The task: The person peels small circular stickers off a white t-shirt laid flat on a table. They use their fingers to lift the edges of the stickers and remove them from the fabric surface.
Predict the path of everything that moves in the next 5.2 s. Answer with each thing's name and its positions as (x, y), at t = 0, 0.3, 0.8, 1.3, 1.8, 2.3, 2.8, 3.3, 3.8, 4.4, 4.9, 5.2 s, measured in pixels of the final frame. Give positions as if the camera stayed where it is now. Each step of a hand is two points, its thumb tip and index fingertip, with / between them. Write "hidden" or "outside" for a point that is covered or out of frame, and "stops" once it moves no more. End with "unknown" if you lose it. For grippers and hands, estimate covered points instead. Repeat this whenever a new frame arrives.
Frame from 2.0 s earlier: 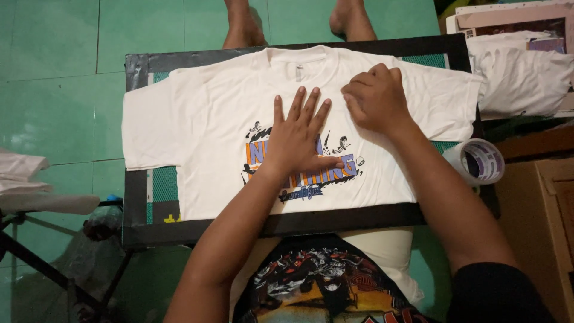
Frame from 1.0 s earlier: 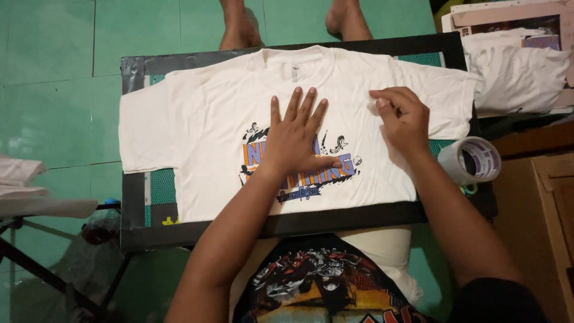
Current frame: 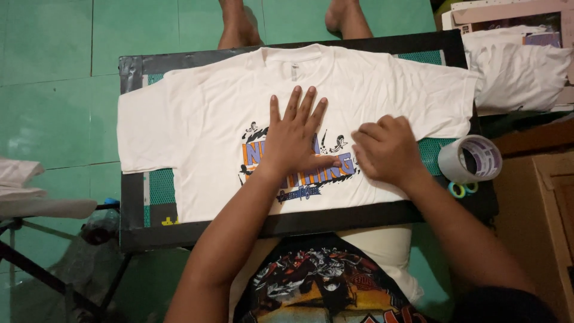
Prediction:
small piece of clear tape: (354, 141) (366, 130) (357, 147) (380, 131) (358, 151) (362, 155) (373, 155) (380, 152) (385, 152) (367, 175) (377, 175) (360, 180)
left hand: (343, 163)/(326, 99) (344, 164)/(325, 100) (354, 169)/(348, 112) (351, 174)/(345, 115) (366, 179)/(359, 118) (366, 179)/(360, 117) (365, 180)/(360, 118) (367, 182)/(368, 127) (365, 183)/(368, 128) (364, 204)/(372, 144) stops
right hand: (352, 147)/(354, 135) (369, 128)/(366, 127) (362, 148)/(358, 145) (386, 128)/(379, 126) (363, 151)/(358, 151) (367, 156)/(362, 153) (378, 156)/(373, 152) (387, 151)/(380, 147) (392, 150)/(386, 147) (371, 178)/(367, 175) (381, 175)/(376, 173) (363, 183)/(359, 180)

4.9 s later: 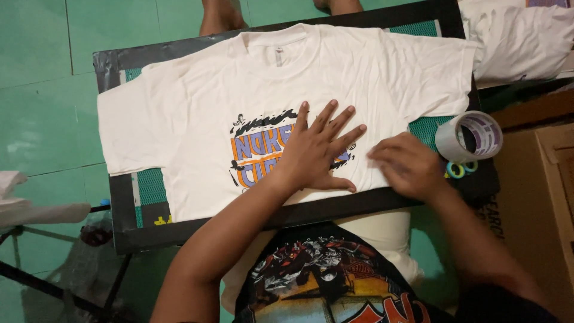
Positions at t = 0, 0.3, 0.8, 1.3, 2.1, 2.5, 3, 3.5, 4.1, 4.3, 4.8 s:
small piece of clear tape: (370, 161) (353, 167) (362, 167) (376, 163) (381, 179) (398, 177) (407, 178) (411, 175) (438, 126) (405, 117) (399, 128)
left hand: (357, 193)/(365, 127) (358, 192)/(365, 127) (357, 197)/(366, 127) (355, 200)/(365, 127) (355, 200)/(368, 125) (357, 200)/(368, 125) (359, 199)/(369, 125) (356, 198)/(368, 126) (355, 198)/(367, 126) (358, 198)/(367, 125) (349, 140)/(344, 108)
right hand: (375, 161)/(370, 159) (357, 169)/(353, 167) (366, 169)/(361, 167) (381, 163)/(376, 161) (383, 190)/(382, 179) (404, 181)/(397, 175) (410, 178)/(407, 174) (418, 174)/(410, 173) (452, 131)/(441, 122) (404, 130)/(403, 111) (395, 141)/(400, 120)

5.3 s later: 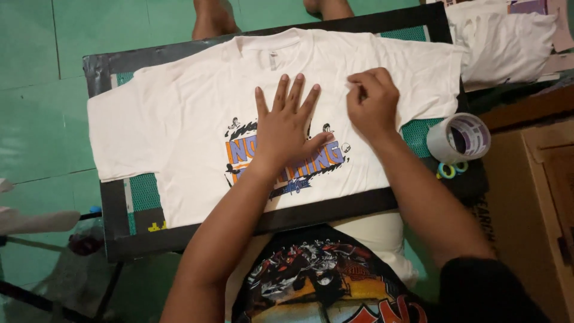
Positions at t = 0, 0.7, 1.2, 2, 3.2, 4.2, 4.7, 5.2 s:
small piece of clear tape: (350, 84) (361, 78) (355, 85) (360, 78) (363, 73) (362, 73) (357, 77) (352, 81)
left hand: (336, 134)/(318, 87) (344, 99)/(333, 69) (356, 119)/(345, 58) stops
right hand: (357, 85)/(351, 78) (372, 80)/(362, 73) (367, 86)/(355, 80) (370, 76)/(359, 71) (372, 74)/(362, 66) (373, 74)/(363, 69) (367, 75)/(359, 73) (361, 78)/(352, 76)

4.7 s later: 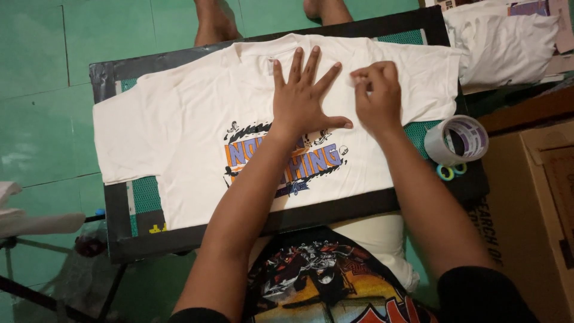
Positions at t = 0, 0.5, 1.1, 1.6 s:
small piece of clear tape: (352, 80) (348, 84) (363, 66) (356, 76)
left hand: (351, 126)/(339, 63) (351, 125)/(339, 62) (325, 79)/(316, 43) (256, 109)/(256, 99)
right hand: (363, 78)/(354, 76) (357, 81)/(348, 80) (368, 69)/(363, 62) (362, 79)/(357, 74)

